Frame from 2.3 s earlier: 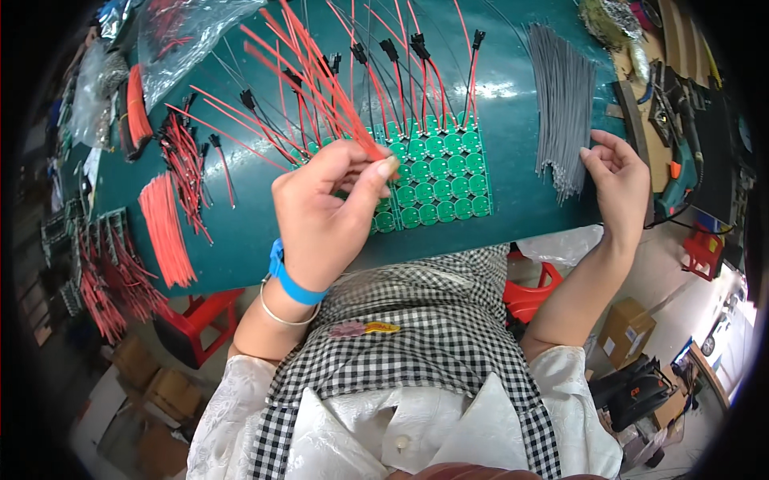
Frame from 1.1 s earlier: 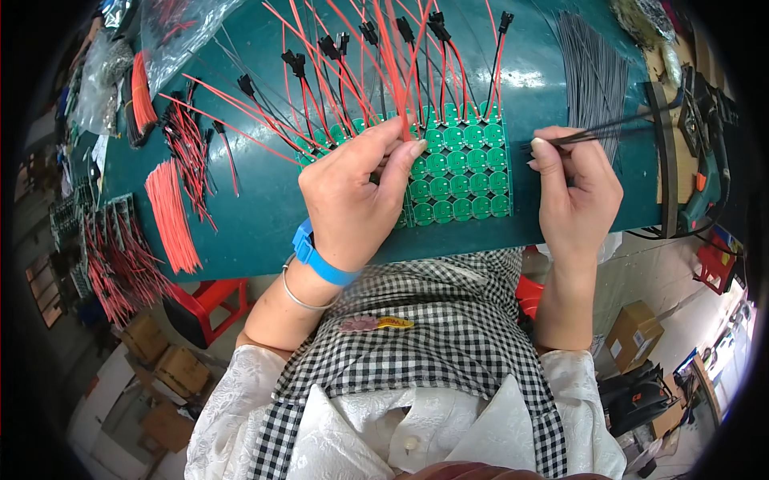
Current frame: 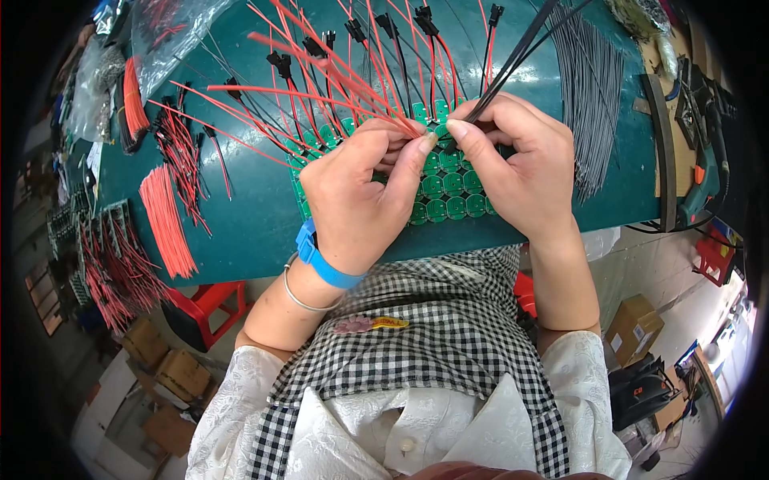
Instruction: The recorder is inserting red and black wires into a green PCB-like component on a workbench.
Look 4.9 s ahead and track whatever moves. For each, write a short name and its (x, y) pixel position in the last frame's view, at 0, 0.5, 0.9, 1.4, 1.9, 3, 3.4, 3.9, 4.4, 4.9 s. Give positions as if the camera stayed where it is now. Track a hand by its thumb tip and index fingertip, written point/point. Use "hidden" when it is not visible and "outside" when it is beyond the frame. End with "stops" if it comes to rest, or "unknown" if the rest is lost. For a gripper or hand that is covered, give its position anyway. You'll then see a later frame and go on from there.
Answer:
bunch of red wires: (344, 89) (345, 89) (349, 90) (369, 76) (358, 87) (350, 91) (392, 64) (425, 92) (363, 106) (350, 119)
small bunch of black wires: (509, 66) (499, 66) (481, 68) (545, 91) (548, 87) (543, 89) (536, 77) (532, 75) (534, 74) (494, 71)
left hand: (428, 141)/(412, 140) (424, 143)/(410, 140) (426, 143)/(412, 140) (428, 140)/(414, 137) (428, 143)/(414, 140) (426, 143)/(414, 138) (424, 138)/(414, 117) (443, 145)/(439, 136) (442, 137)/(437, 130) (442, 139)/(437, 132)
right hand: (453, 126)/(468, 122) (448, 127)/(462, 122) (454, 119)/(461, 106) (485, 123)/(490, 114) (485, 124)/(488, 114) (483, 123)/(485, 118) (481, 115)/(489, 112) (477, 118)/(486, 113) (478, 117)/(489, 114) (475, 121)/(476, 97)

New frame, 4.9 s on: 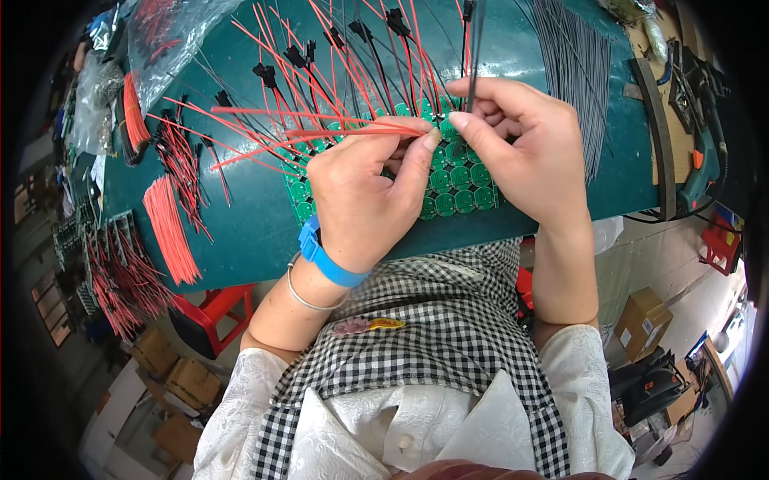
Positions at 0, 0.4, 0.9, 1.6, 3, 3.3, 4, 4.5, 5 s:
bunch of red wires: (336, 124) (338, 122) (340, 131) (371, 95) (401, 167) (412, 67) (379, 74) (494, 55) (449, 59)
small bunch of black wires: (475, 66) (515, 71) (543, 84) (536, 75) (559, 85) (554, 84) (544, 73) (515, 64) (620, 93)
left hand: (427, 138)/(422, 131) (424, 137)/(421, 129) (426, 138)/(423, 133) (422, 142)/(416, 120) (440, 132)/(440, 122) (447, 129)/(440, 110) (430, 129)/(416, 82) (467, 137)/(456, 127) (466, 126)/(455, 120)
right hand: (459, 117)/(459, 94) (476, 117)/(479, 106) (481, 118)/(483, 113) (481, 115)/(485, 108) (499, 122)/(501, 116) (496, 118)/(499, 113) (490, 108)/(498, 104) (483, 108)/(490, 72) (585, 106)/(604, 81)

